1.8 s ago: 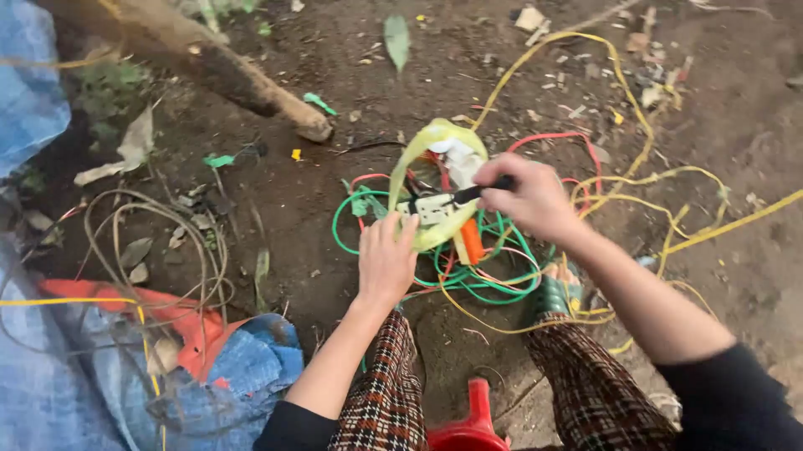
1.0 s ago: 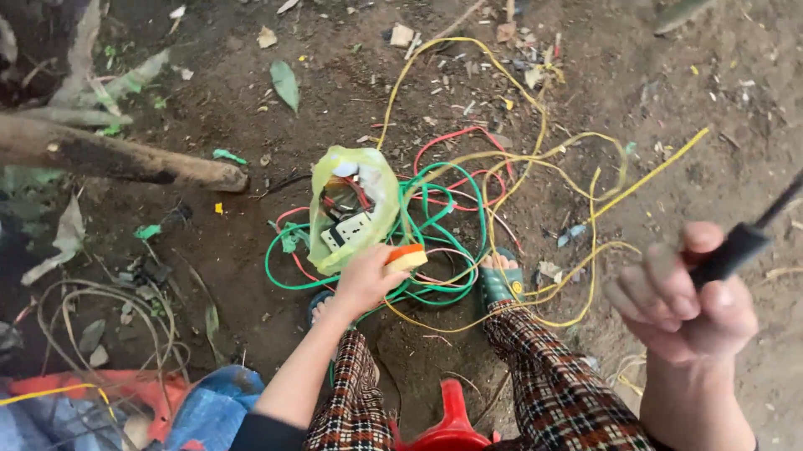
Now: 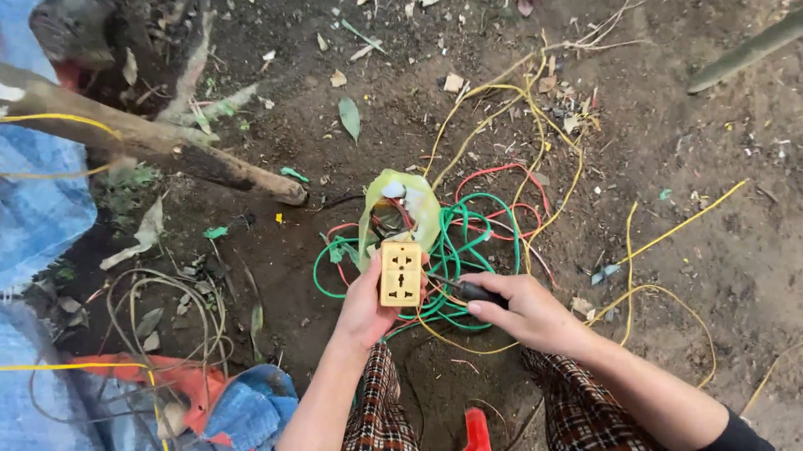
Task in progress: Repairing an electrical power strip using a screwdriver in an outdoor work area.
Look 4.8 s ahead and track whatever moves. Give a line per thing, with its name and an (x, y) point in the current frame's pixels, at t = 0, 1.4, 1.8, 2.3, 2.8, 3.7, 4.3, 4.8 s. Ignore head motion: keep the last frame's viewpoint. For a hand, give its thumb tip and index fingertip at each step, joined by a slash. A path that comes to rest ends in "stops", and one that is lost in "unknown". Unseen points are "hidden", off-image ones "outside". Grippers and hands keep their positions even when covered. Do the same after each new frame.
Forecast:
black-handled screwdriver: (468, 291) (479, 290) (476, 290) (464, 292) (468, 299) (461, 296) (462, 316) (460, 312)
yellow and orange power strip: (400, 273) (432, 272) (433, 273) (424, 268) (427, 268) (430, 260) (420, 280) (424, 274)
left hand: (378, 255)/(403, 242) (407, 261)/(429, 239) (409, 263)/(432, 244) (407, 264)/(416, 240) (418, 276)/(415, 244) (437, 276)/(424, 250) (417, 272)/(425, 253) (432, 284)/(436, 260)
right hand: (469, 304)/(453, 283) (448, 312)/(449, 278) (450, 313)/(450, 282) (475, 307)/(452, 277) (476, 309)/(451, 289) (477, 302)/(450, 274) (454, 321)/(434, 310) (452, 323)/(438, 305)

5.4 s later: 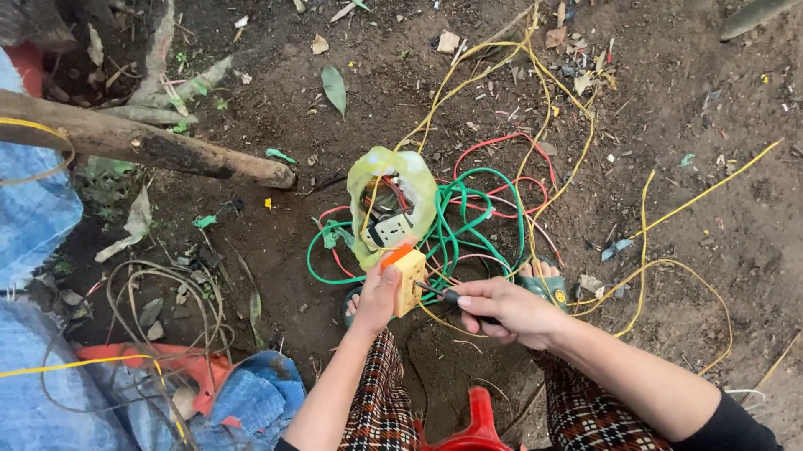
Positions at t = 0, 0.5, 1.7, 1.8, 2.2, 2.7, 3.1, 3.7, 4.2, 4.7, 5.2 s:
black-handled screwdriver: (453, 298) (455, 292) (457, 298) (459, 298) (446, 305) (459, 315) (434, 298) (440, 299) (452, 282) (443, 300) (447, 302)
yellow and orange power strip: (404, 278) (408, 280) (408, 278) (409, 278) (399, 281) (410, 286) (398, 279) (410, 278) (383, 280) (396, 281) (399, 276)
left hand: (397, 266)/(421, 244) (375, 255)/(418, 240) (426, 306)/(410, 238) (423, 309)/(410, 240) (414, 307)/(407, 250) (415, 317)/(414, 251) (407, 310)/(399, 252) (407, 302)/(408, 242) (384, 302)/(394, 242) (396, 305)/(410, 246) (420, 310)/(409, 246)
right hand: (460, 303)/(440, 293) (463, 302)/(448, 282) (468, 305)/(445, 294) (468, 305)/(444, 296) (458, 316)/(446, 288) (456, 312)/(436, 305) (445, 311)/(430, 286) (446, 306)/(442, 289) (463, 299)/(441, 267) (449, 312)/(431, 288) (453, 310)/(434, 295)

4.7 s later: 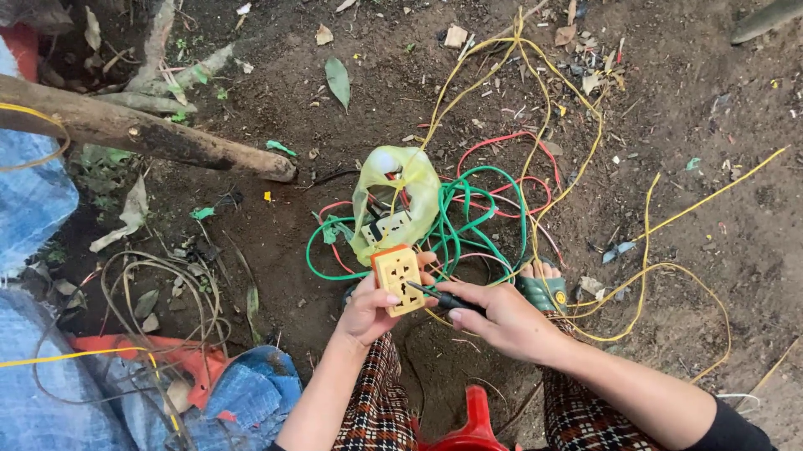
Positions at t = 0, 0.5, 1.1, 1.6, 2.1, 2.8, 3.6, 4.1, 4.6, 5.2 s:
black-handled screwdriver: (448, 301) (450, 302) (440, 307) (457, 317) (452, 301) (452, 307) (460, 293) (446, 304) (450, 303) (453, 301)
left hand: (399, 304)/(414, 244) (423, 310)/(412, 244) (414, 303)/(412, 250) (421, 302)/(424, 249) (415, 301)/(417, 249) (418, 302)/(421, 251) (355, 271)/(396, 239) (400, 309)/(409, 252) (407, 306)/(406, 246) (415, 314)/(403, 248)
right hand: (454, 313)/(435, 288) (456, 311)/(437, 295) (472, 324)/(443, 292) (453, 316)/(433, 320) (454, 315)/(451, 285) (450, 312)/(435, 313) (462, 319)/(455, 319) (456, 321)/(439, 291) (459, 318)/(443, 288) (465, 307)/(443, 297)

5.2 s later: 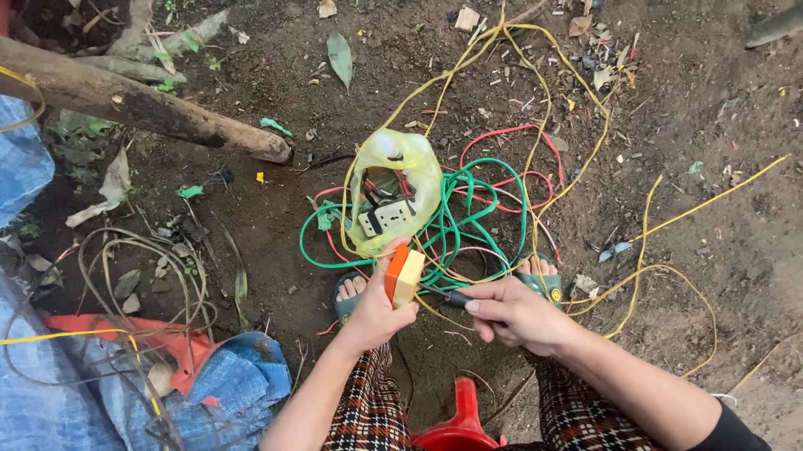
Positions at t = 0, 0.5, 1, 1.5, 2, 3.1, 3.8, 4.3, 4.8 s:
right hand: (469, 306)/(446, 294) (466, 307)/(445, 281) (457, 304)/(455, 319) (473, 289)/(455, 271) (463, 302)/(452, 283) (457, 298)/(443, 264) (464, 309)/(449, 292) (461, 307)/(443, 295) (457, 312)/(441, 276)

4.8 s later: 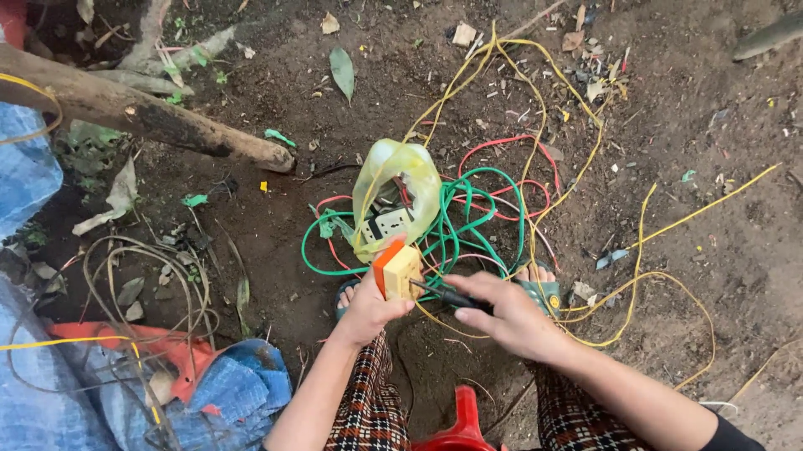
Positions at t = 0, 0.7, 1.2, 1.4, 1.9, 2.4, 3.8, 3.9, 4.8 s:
black-handled screwdriver: (454, 298) (452, 309) (457, 312) (462, 298) (466, 297) (462, 303) (456, 293) (456, 294) (454, 279)
yellow and orange power strip: (398, 272) (412, 281) (397, 281) (393, 275) (408, 275) (410, 275) (410, 263) (409, 265) (413, 255)
left hand: (414, 303)/(403, 239) (416, 310)/(424, 252) (403, 307)/(408, 245) (402, 293)/(407, 247) (426, 306)/(409, 253) (425, 301)/(410, 252) (417, 282)/(400, 258) (417, 284)/(398, 260) (418, 272)/(403, 251)
right hand: (457, 314)/(442, 279) (477, 322)/(457, 288) (467, 330)/(441, 295) (480, 318)/(457, 284) (476, 312)/(454, 278) (475, 319)/(452, 284) (466, 303)/(448, 281) (464, 308)/(446, 280) (468, 286)/(455, 258)

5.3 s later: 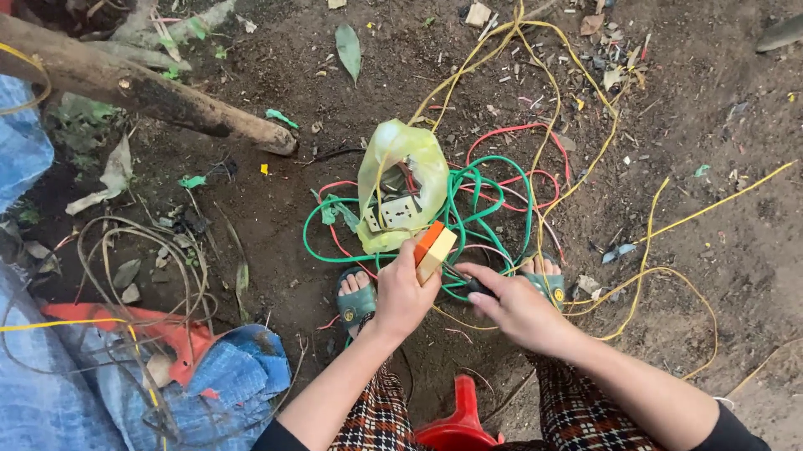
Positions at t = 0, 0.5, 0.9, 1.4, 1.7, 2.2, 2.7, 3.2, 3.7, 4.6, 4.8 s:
black-handled screwdriver: (474, 284) (485, 274) (483, 278) (481, 279) (475, 294) (443, 280) (460, 285) (466, 281) (473, 288) (492, 249) (490, 250)
yellow and orange power strip: (433, 252) (426, 241) (418, 244) (430, 249) (429, 251) (407, 245) (420, 250) (418, 241) (435, 257) (453, 248) (456, 251)
left hand: (438, 268)/(422, 250) (440, 261)/(424, 229) (436, 263)/(420, 221) (448, 271)/(431, 228) (439, 270)/(420, 246) (412, 268)/(396, 241) (428, 269)/(411, 247) (433, 261)/(413, 232) (441, 276)/(428, 253) (434, 243)/(448, 220) (443, 246)/(445, 219)
right hand: (471, 299)/(455, 267) (493, 281)/(467, 262) (500, 288)/(475, 268) (495, 289)/(477, 269) (485, 293)/(455, 290) (464, 294)/(446, 261) (460, 290)/(442, 279) (477, 294)/(455, 256) (469, 303)/(460, 280) (460, 280)/(476, 239) (461, 279)/(478, 232)

